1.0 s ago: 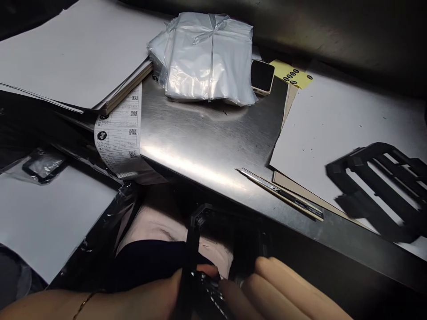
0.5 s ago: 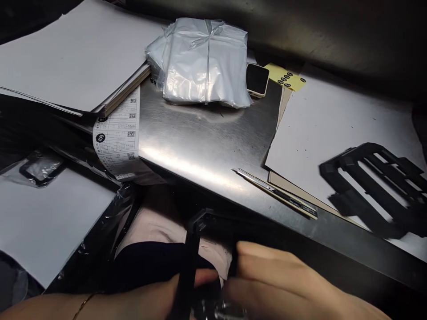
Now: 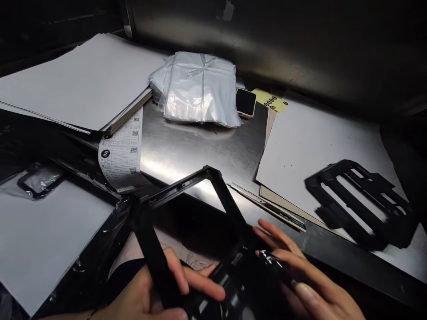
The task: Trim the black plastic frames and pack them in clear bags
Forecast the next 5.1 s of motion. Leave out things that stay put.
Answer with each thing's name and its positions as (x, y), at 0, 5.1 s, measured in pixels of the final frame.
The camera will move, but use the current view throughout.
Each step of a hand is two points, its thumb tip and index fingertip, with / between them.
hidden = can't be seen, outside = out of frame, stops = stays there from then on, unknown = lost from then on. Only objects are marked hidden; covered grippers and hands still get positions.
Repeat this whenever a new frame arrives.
metal nail clipper: (275, 266) (293, 212)
left hand: (190, 316)/(195, 294) (168, 280)/(184, 277)
right hand: (283, 278)/(261, 254) (311, 231)/(300, 212)

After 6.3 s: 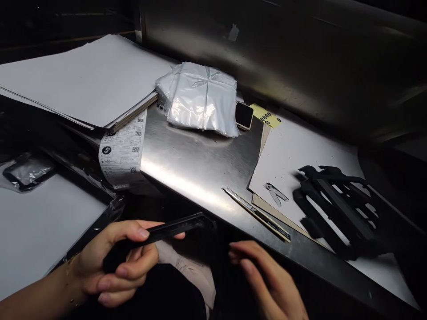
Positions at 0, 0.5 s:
black plastic frame: (167, 236) (158, 245)
cream-handled utility knife: (259, 215) (257, 206)

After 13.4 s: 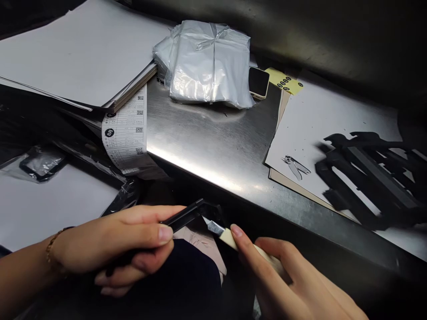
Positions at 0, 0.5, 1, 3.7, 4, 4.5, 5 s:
black plastic frame: (175, 226) (175, 226) (175, 224) (144, 189) (142, 189) (152, 231) (166, 271)
cream-handled utility knife: hidden hidden (245, 236) (291, 181) stops
clear plastic bag: hidden hidden hidden (202, 61) (206, 70) (227, 180) (210, 237)
left hand: (174, 230)/(192, 240) (176, 226)/(181, 244) (176, 222)/(183, 239) (122, 178)/(123, 199) (119, 179)/(128, 193) (140, 220)/(159, 213) (170, 246)/(160, 252)

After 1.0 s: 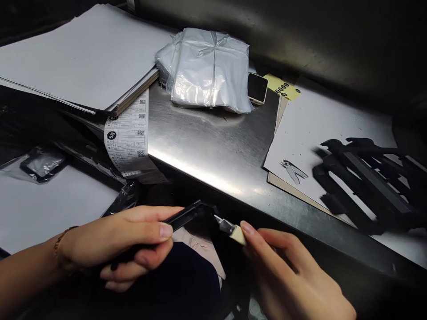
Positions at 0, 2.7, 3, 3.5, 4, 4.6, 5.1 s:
black plastic frame: (175, 226) (145, 191) (142, 191) (152, 232) (165, 274) (161, 234) (175, 262)
cream-handled utility knife: (244, 238) (288, 185) stops
clear plastic bag: hidden (202, 67) (206, 75) (226, 183) (209, 239) (205, 237) (191, 222)
left hand: (176, 224)/(182, 241) (123, 180)/(123, 201) (120, 181)/(129, 194) (142, 222)/(159, 216) (169, 249)/(160, 254) (155, 209)/(149, 221) (179, 225)/(179, 220)
right hand: (255, 247)/(234, 223) (214, 84)/(214, 80) (227, 67)/(227, 68) (165, 222)/(174, 228) (154, 258)/(161, 265) (218, 223)/(212, 227) (207, 231)/(205, 225)

